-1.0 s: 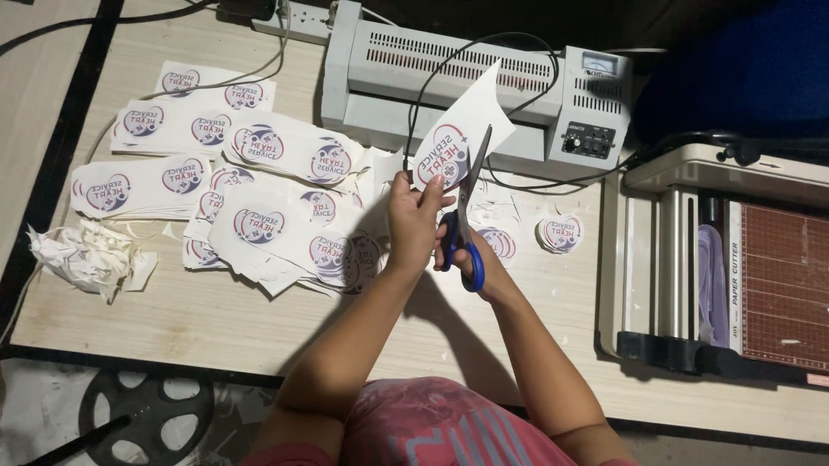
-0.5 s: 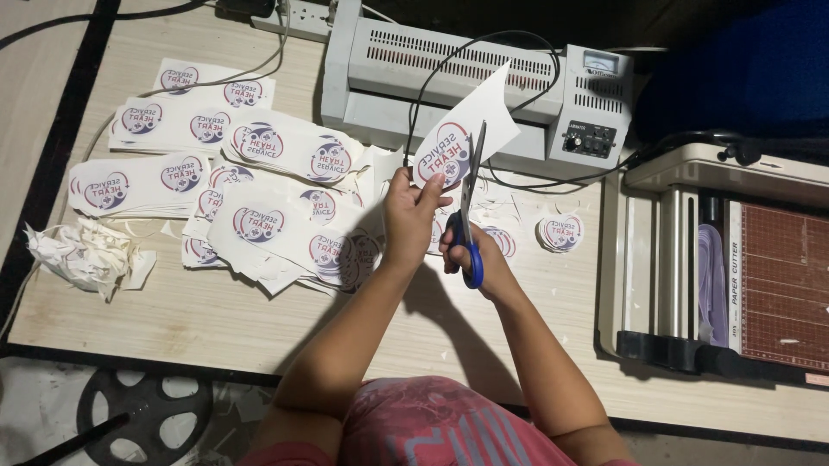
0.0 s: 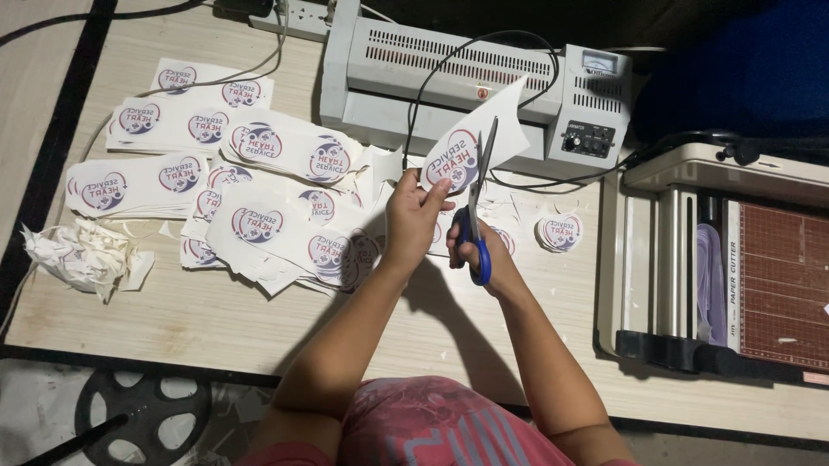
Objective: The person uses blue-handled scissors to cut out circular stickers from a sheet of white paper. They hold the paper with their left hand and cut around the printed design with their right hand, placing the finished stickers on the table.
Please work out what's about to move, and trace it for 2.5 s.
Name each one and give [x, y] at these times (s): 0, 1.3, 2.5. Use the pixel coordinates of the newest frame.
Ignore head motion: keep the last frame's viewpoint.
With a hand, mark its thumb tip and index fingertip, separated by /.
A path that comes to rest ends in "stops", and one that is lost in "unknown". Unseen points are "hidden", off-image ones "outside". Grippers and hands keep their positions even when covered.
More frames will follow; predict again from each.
blue-handled scissors: [473, 216] [484, 214] [486, 229]
white paper with round printed sticker: [453, 160] [445, 172] [421, 181]
left hand: [448, 183]/[443, 177] [430, 173]/[434, 173] [412, 159]/[414, 153]
right hand: [466, 250]/[453, 235] [483, 253]/[474, 242] [484, 274]/[492, 258]

